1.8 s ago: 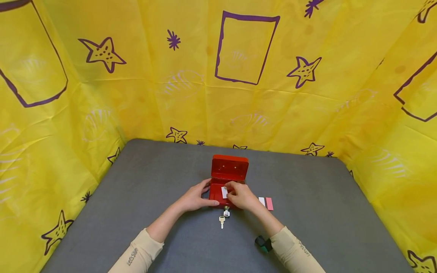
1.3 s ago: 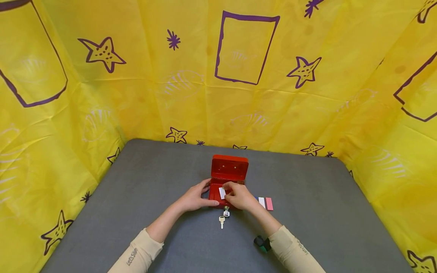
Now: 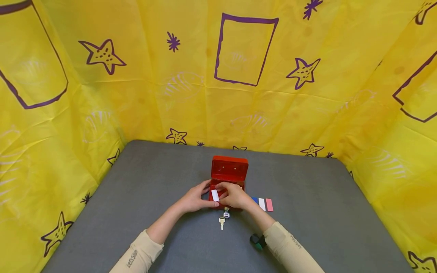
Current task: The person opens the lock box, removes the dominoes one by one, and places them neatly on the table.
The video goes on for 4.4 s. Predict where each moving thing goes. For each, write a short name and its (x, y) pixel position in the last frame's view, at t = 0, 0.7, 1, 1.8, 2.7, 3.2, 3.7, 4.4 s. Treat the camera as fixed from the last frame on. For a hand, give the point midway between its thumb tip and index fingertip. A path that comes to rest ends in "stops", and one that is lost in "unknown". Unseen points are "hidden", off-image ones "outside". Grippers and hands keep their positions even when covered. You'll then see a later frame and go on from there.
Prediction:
white domino: (215, 196) (214, 195) (214, 195) (215, 195) (221, 192) (226, 190) (232, 189) (245, 190)
right hand: (214, 197) (212, 197) (212, 198) (212, 197) (218, 194) (223, 192) (230, 192) (243, 193)

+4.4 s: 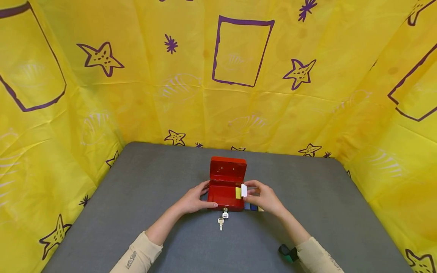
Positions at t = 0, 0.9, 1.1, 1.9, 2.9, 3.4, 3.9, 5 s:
white domino: (244, 190) (265, 196) (267, 197) (274, 202) stops
right hand: (241, 193) (262, 199) (265, 200) (272, 204) (273, 206) (273, 206) (273, 207) (273, 198)

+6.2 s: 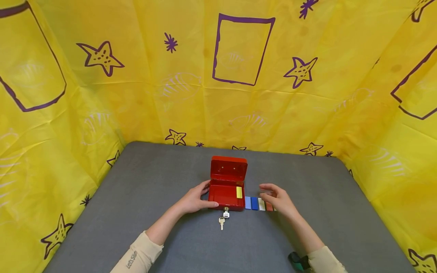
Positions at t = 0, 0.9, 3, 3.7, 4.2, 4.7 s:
yellow domino: (239, 193) (239, 193) (238, 191) hidden hidden (230, 197)
right hand: (259, 192) (244, 189) (230, 193) (227, 195) (224, 198) (220, 198)

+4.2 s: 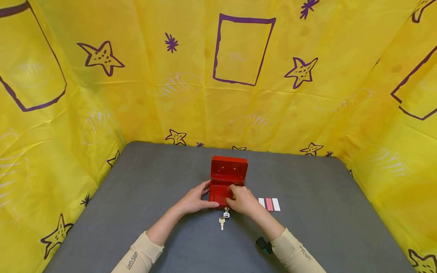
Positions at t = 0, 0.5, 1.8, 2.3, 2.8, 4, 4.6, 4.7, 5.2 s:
yellow domino: hidden (230, 197) (230, 192) (225, 195) (221, 196) (216, 196) stops
right hand: (224, 198) (220, 199) (225, 194) (222, 194) (219, 194) (214, 196) stops

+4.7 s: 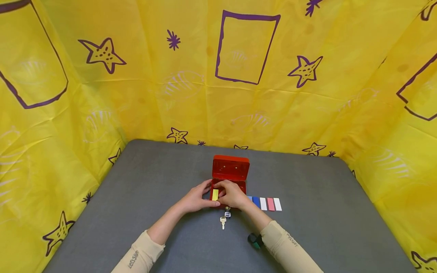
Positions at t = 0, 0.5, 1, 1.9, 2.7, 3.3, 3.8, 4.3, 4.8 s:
yellow domino: (215, 195) (215, 195) (218, 194) (228, 190) (238, 191) (247, 191) (255, 193) (261, 196) (269, 197)
right hand: (212, 196) (212, 197) (215, 195) (225, 192) (235, 193) (244, 194) (252, 196) (260, 198) (267, 200)

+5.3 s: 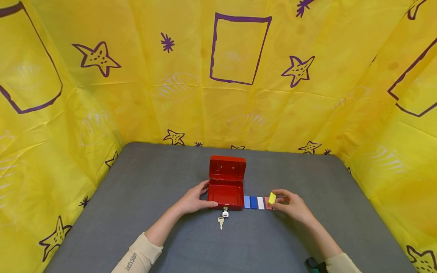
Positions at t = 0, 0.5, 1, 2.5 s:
yellow domino: (272, 198) (278, 199) (283, 203) (282, 202)
right hand: (270, 200) (276, 201) (281, 204) (280, 205)

